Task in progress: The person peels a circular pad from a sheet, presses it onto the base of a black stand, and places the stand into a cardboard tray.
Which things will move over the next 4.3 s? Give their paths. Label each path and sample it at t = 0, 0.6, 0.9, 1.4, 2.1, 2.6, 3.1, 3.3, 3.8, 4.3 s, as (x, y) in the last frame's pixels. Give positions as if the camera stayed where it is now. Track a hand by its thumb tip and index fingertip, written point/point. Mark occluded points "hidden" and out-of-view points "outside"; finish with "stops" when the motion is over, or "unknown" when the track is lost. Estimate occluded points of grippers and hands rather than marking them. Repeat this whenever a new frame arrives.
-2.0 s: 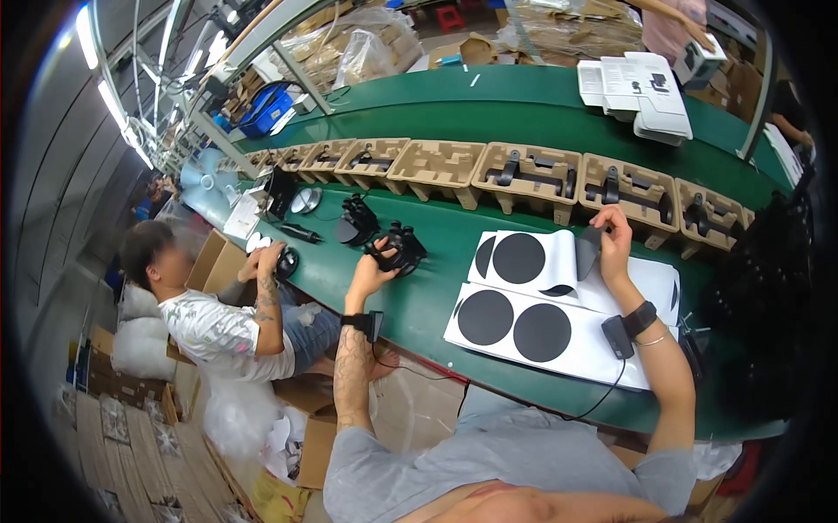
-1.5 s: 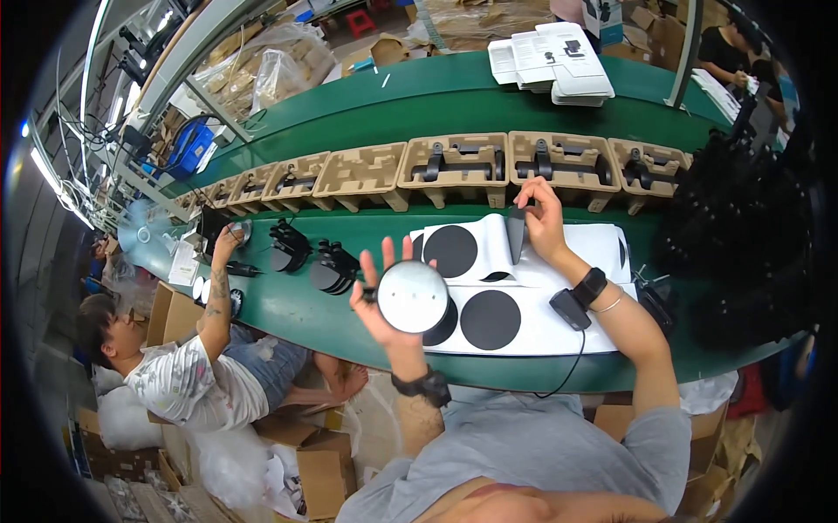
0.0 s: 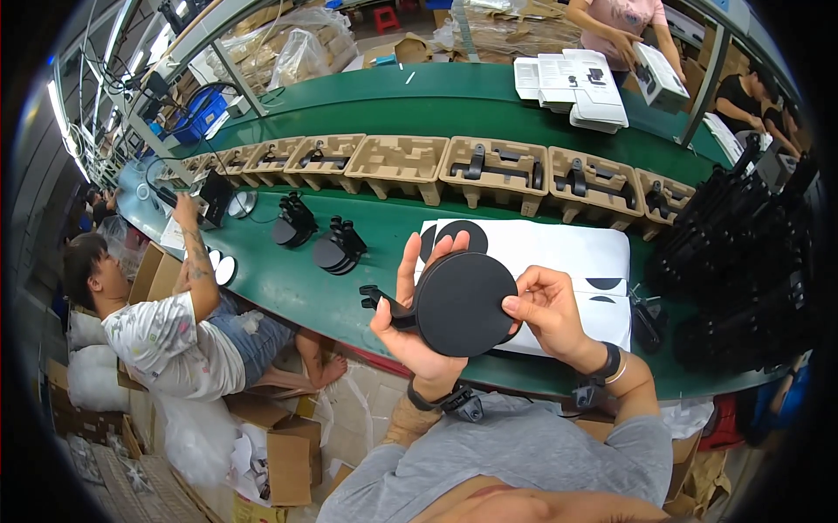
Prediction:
black stand with round base: (461, 303) (421, 307) (379, 299) (339, 238) (416, 166) stops
black stand with round base: (331, 252) (331, 252) (331, 252) (331, 252) (331, 252) (331, 252) (331, 252) (331, 252) (331, 252) (303, 244)
black circular pad: (467, 303) (442, 311) (410, 304) (412, 235) hidden hidden hidden hidden hidden hidden
black circular pad: (462, 241) (462, 241) (462, 241) (462, 241) (462, 241) (462, 241) (462, 241) (462, 241) (473, 253) (466, 268)
white backing sheet: (530, 251) (530, 251) (530, 251) (530, 251) (530, 251) (530, 251) (530, 251) (530, 251) (443, 246) (441, 282)
left hand: (371, 302)/(412, 233) (402, 354)/(389, 249) (345, 321)/(362, 251) (400, 270)/(410, 238) (380, 283)/(372, 267) (407, 268)/(393, 211) (395, 270)/(383, 212) (395, 270)/(388, 215) (392, 269)/(406, 255) (319, 263)/(298, 233)
right hand: (507, 301)/(512, 298) (475, 299)/(494, 302) (456, 306)/(489, 286) (443, 241)/(432, 216) (424, 166)/(430, 166) (416, 231)/(411, 220) (406, 240)/(402, 228) (405, 239)/(397, 226) (518, 256)/(522, 252) (530, 271)/(540, 266)

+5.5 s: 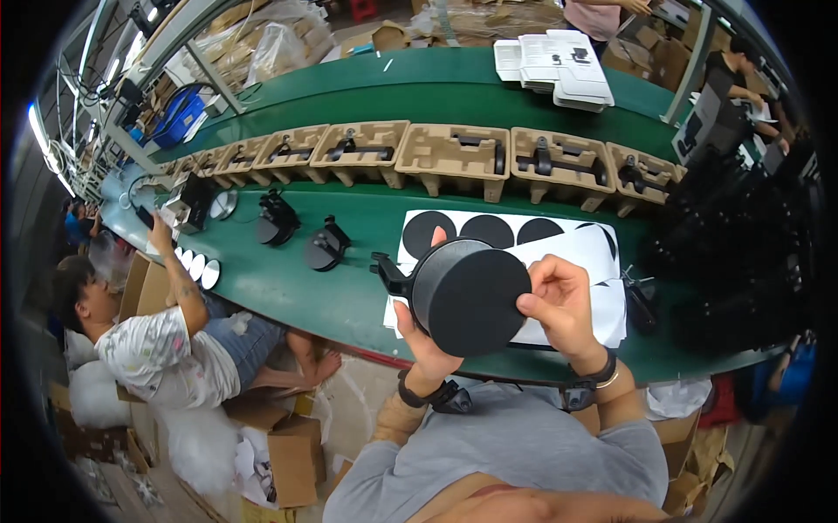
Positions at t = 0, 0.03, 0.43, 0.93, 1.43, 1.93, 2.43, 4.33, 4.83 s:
black stand with round base: (453, 286) (458, 285) (463, 291) (448, 292) (440, 290) (427, 292) (384, 256) hidden hidden
black circular pad: (479, 302) (479, 297) (466, 291) (452, 293) (448, 287) (431, 293) (379, 254) hidden hidden
white backing sheet: (540, 264) (540, 264) (540, 264) (540, 264) (540, 264) (540, 264) (540, 264) (631, 404) (621, 413)
left hand: (386, 297)/(436, 238) (388, 297)/(439, 237) (391, 297)/(441, 234) (440, 323)/(436, 233) unknown
right hand: (522, 300)/(536, 293) (518, 300)/(534, 293) (512, 295)/(525, 292) (486, 290)/(505, 291) (420, 305)/(448, 242) (441, 246)/(432, 249) (429, 284)/(406, 269) (611, 414)/(627, 426) (555, 371)/(560, 367)

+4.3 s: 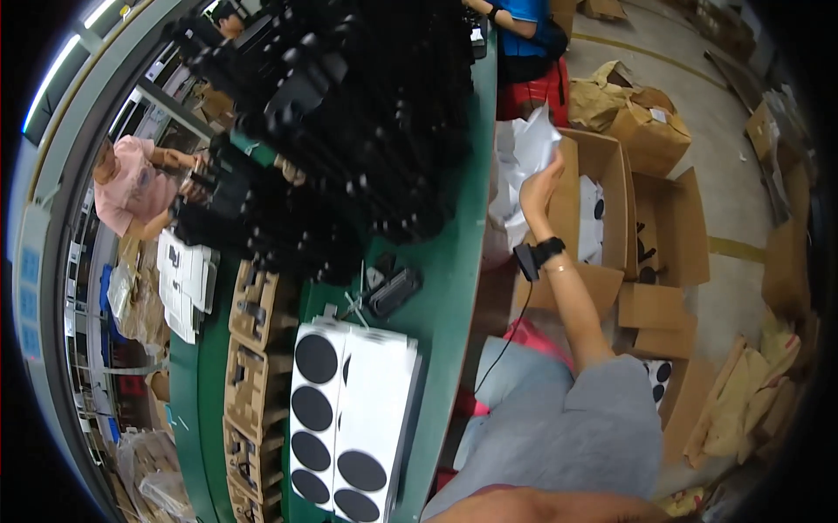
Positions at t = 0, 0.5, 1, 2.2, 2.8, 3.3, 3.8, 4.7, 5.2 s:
black stand with round base: hidden hidden outside (331, 520) outside hidden hidden (253, 520) (246, 464)
black circular pad: (361, 471) (361, 471) (361, 471) (361, 471) (357, 480) (361, 508) (374, 521) (255, 472) hidden
left hand: outside (314, 513)/(294, 507) outside/(322, 522) (368, 503)/(338, 480) outside/(294, 492) outside/(294, 515) outside outside/(343, 516) outside
right hand: (538, 171)/(551, 152) (501, 226)/(498, 220) (561, 161)/(558, 149) (399, 431)/(382, 440) (363, 468)/(358, 457) (372, 492)/(369, 483) (374, 511)/(376, 501) (249, 473)/(234, 465) (255, 450)/(249, 438)

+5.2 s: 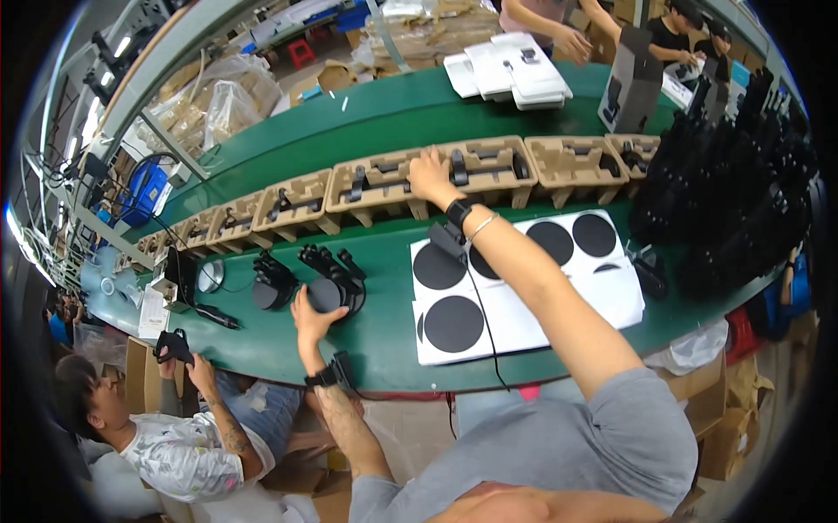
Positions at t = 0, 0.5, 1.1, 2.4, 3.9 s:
black stand with round base: (325, 295) (308, 333) (370, 345) (423, 323) (331, 318)
black circular pad: (454, 323) (454, 323) (454, 323) (419, 327) (329, 319)
left hand: (343, 313)/(300, 285) (335, 336)/(297, 305) (365, 346)/(387, 323) (331, 361)/(379, 258) (323, 347)/(305, 289)
right hand: (409, 179)/(415, 171) (444, 321)/(429, 297) (428, 328)/(416, 309) (461, 318)/(465, 313) (363, 352)/(346, 325)

